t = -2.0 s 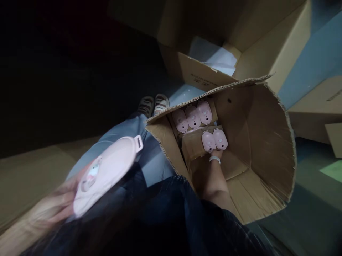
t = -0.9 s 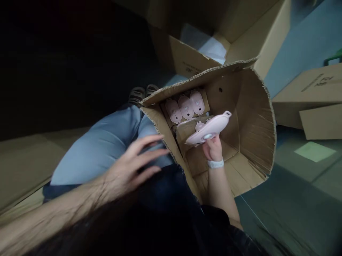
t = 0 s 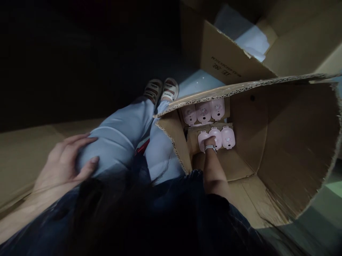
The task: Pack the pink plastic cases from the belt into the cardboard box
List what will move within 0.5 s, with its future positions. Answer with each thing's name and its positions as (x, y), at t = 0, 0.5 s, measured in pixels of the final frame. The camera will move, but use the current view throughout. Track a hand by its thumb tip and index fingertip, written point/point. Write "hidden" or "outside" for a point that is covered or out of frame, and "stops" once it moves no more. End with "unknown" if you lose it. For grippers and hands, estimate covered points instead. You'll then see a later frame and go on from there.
right hand: (207, 142)/(212, 139) (208, 135)/(211, 128)

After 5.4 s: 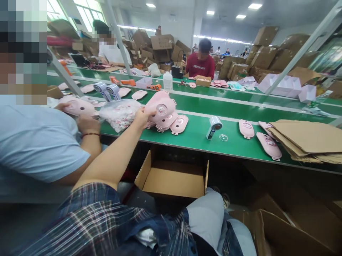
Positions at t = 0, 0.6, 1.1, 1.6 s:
pink plastic case: (160, 107) (258, 223) (251, 216) (250, 228)
left hand: (157, 113)/(154, 110) (237, 221)/(235, 203) (242, 218)/(233, 204) (246, 235)/(238, 213)

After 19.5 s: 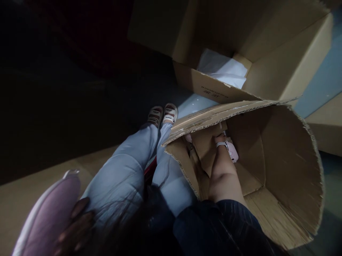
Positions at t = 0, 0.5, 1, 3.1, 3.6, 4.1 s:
pink plastic case: hidden hidden (154, 219) hidden (217, 173) (73, 251)
right hand: (214, 136)/(222, 135) (215, 137)/(223, 135) (200, 253)/(188, 202) unknown

